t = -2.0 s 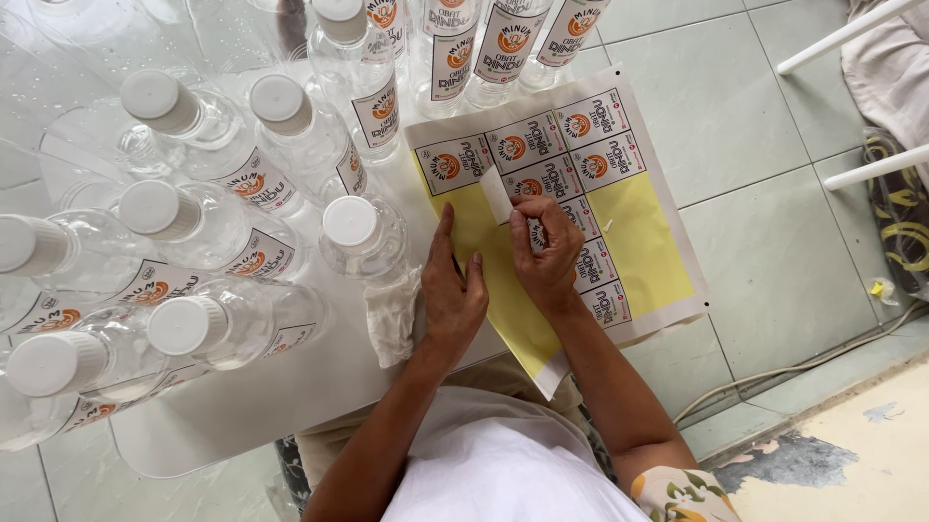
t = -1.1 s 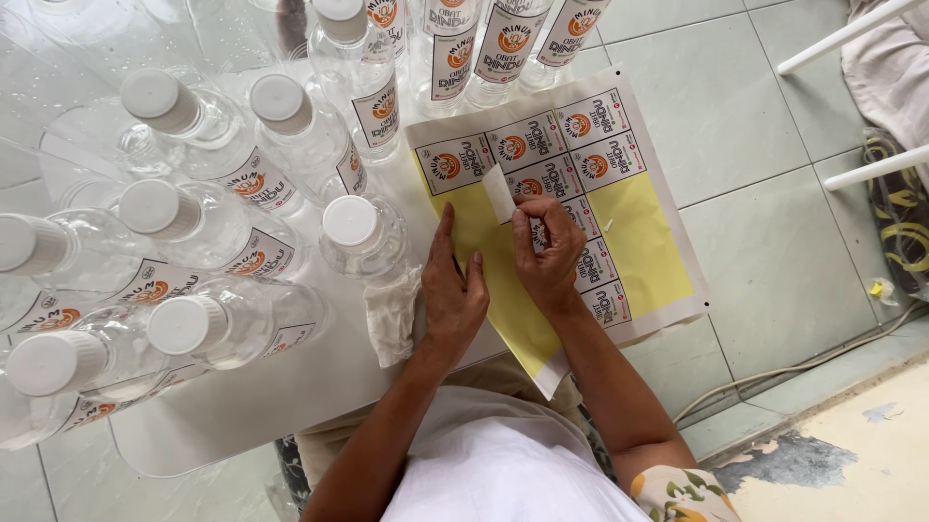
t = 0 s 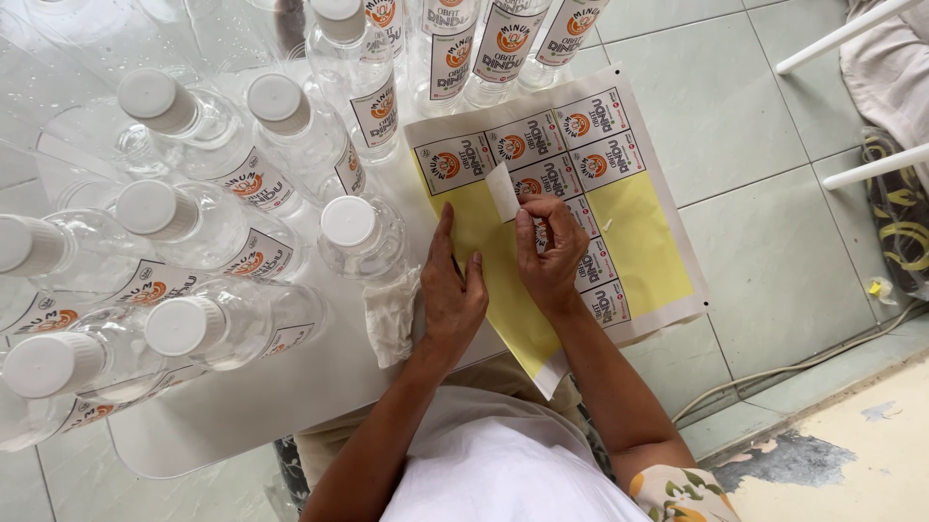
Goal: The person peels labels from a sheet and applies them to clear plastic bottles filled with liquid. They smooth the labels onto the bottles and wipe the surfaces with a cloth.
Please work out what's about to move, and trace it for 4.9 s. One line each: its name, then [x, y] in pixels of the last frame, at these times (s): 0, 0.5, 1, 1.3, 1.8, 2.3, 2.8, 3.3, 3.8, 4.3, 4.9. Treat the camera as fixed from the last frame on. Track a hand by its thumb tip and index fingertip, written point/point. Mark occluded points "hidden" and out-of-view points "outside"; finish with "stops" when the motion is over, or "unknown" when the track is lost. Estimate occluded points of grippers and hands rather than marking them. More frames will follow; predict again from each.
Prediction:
printed sticker label with orange logo: [502, 191] [505, 191] [507, 191] [508, 191] [509, 191] [510, 191] [511, 191] [512, 190] [517, 189] [521, 188] [525, 187]
right hand: [527, 209]/[519, 212] [528, 209]/[521, 212] [529, 210]/[523, 212] [531, 209]/[524, 212] [532, 211]/[525, 212] [534, 212]/[527, 213] [537, 211]/[530, 212] [540, 210]/[533, 213] [544, 210]/[537, 212] [548, 207]/[542, 208] [555, 210]/[548, 211]

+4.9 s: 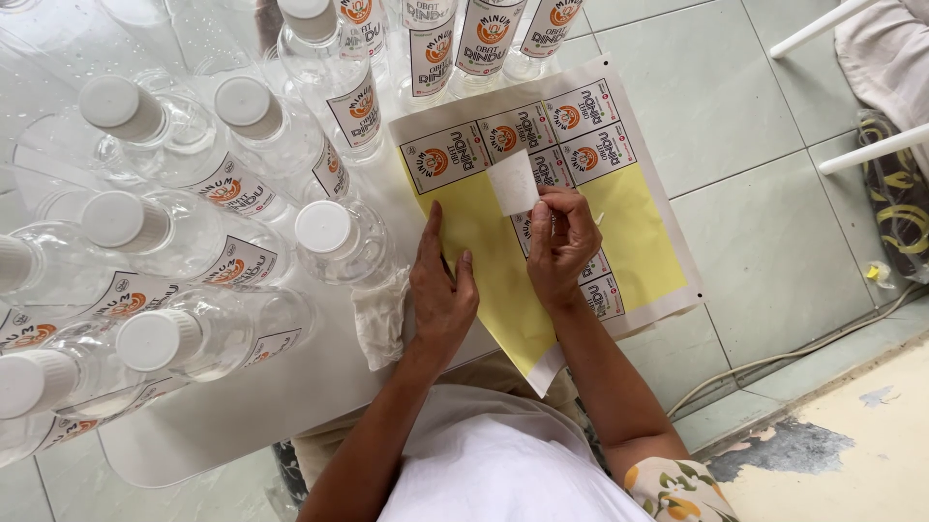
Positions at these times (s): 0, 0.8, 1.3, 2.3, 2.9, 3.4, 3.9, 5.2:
printed sticker label with orange logo: [512, 183] [517, 181] [518, 181] [525, 178] [480, 196] [477, 197] [499, 232] [448, 277]
left hand: [462, 255]/[433, 205] [462, 255]/[432, 204] [461, 256]/[433, 205] [472, 251]/[442, 202] [487, 254]/[488, 227] [469, 245]/[485, 228] [463, 278]/[478, 266] [471, 383]/[404, 282]
right hand: [543, 205]/[536, 206] [547, 205]/[541, 206] [549, 205]/[541, 206] [551, 206]/[544, 207] [482, 244]/[478, 243] [498, 269]/[478, 235] [570, 232]/[565, 203] [496, 295]/[476, 296]

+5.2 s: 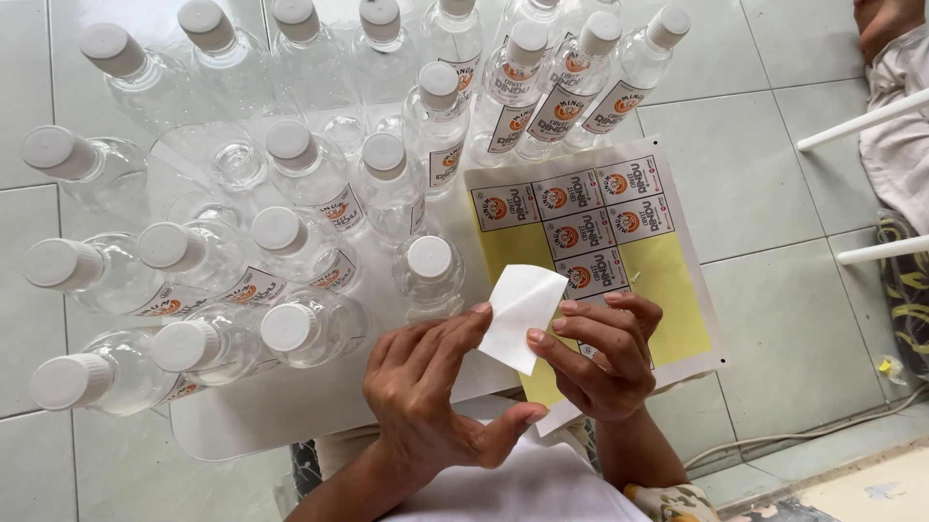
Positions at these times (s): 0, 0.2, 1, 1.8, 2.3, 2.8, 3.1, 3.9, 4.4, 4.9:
printed sticker label with orange logo: [521, 318] [525, 315] [507, 329] [555, 298] [544, 300] [588, 290] [590, 290] [532, 310] [511, 310] [504, 306]
clear plastic bottle with white cap: [431, 274] [431, 274] [431, 274] [431, 274] [431, 276] [453, 263] [469, 275] stops
left hand: [541, 406]/[488, 317] [542, 402]/[489, 313] [523, 379]/[430, 293] [463, 310]/[357, 297] [457, 293]/[372, 258] [489, 313]/[448, 235] [473, 315]/[471, 243] [459, 330]/[471, 258] [465, 330]/[475, 257] [477, 332]/[474, 256]
right hand: [553, 337]/[536, 336] [551, 335]/[537, 337] [551, 337]/[539, 340] [583, 282]/[590, 271] [571, 280]/[645, 232] [606, 289]/[621, 272] [606, 296]/[622, 271] [547, 330]/[570, 290] [527, 327]/[546, 293] [524, 325]/[541, 293]

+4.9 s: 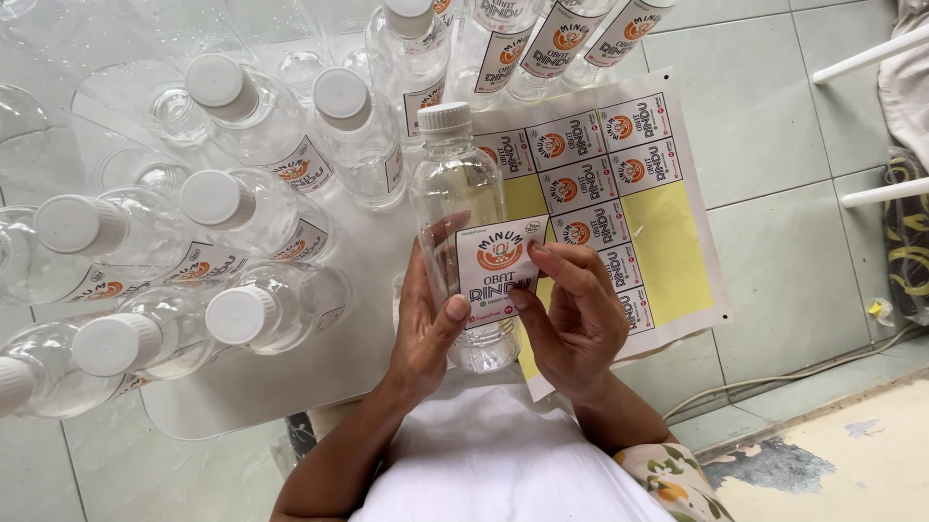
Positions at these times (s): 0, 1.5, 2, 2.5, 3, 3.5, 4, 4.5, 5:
printed sticker label with orange logo: [498, 271] [490, 272] [481, 275] [464, 277] [439, 279] [469, 281] [469, 281] [456, 286] [453, 285]
clear plastic bottle with white cap: [463, 244] [444, 250] [431, 252] [426, 248] [397, 250] [437, 255] [444, 254] [429, 253] [428, 253]
left hand: [467, 305]/[462, 214] [493, 304]/[425, 216] [493, 309]/[414, 229] [462, 320]/[408, 225] [435, 322]/[386, 226] [466, 321]/[423, 226] [463, 320]/[429, 228] [442, 322]/[419, 223] [439, 318]/[428, 231]
right hand: [520, 290]/[539, 255] [503, 286]/[559, 260] [499, 303]/[563, 224] [484, 368]/[479, 259] [474, 389]/[470, 267] [485, 365]/[473, 234] [490, 363]/[487, 222] [485, 374]/[487, 233] [499, 379]/[488, 253]

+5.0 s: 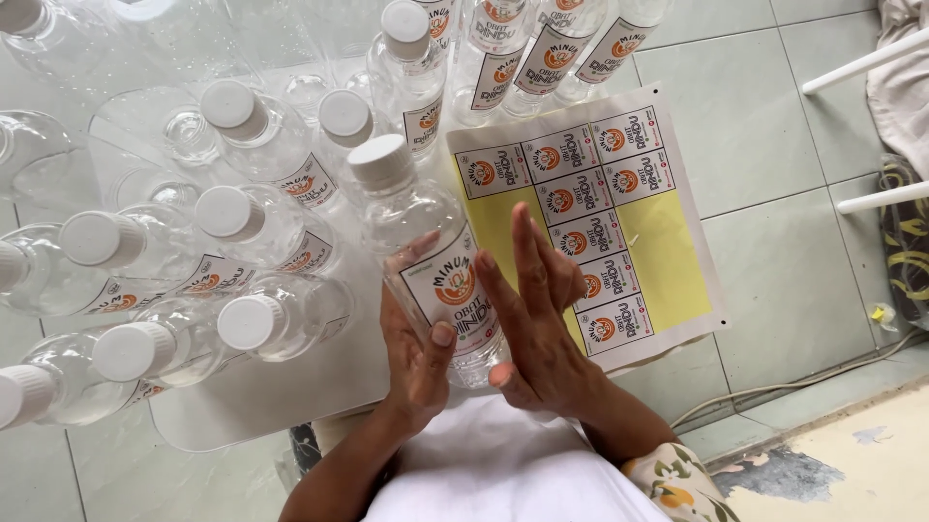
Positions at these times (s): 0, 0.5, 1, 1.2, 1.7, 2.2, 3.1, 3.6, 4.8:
printed sticker label with orange logo: [454, 293] [450, 287] [476, 293] [470, 287] [476, 291] [474, 289] [465, 285] [458, 287] [449, 287]
clear plastic bottle with white cap: [430, 262] [433, 263] [457, 266] [453, 263] [456, 266] [459, 269] [457, 271] [452, 272] [444, 271]
left hand: [441, 324]/[430, 243] [439, 317]/[438, 241] [433, 319]/[458, 243] [422, 313]/[455, 239] [412, 312]/[453, 236] [402, 297]/[453, 240] [388, 278]/[449, 238] [387, 284]/[442, 238] [404, 305]/[447, 246]
right hand: [500, 383]/[487, 263] [491, 385]/[481, 269] [491, 369]/[478, 256] [494, 384]/[465, 281] [490, 375]/[451, 281] [499, 370]/[447, 282] [504, 370]/[434, 293] [525, 386]/[443, 296] [540, 415]/[458, 346]

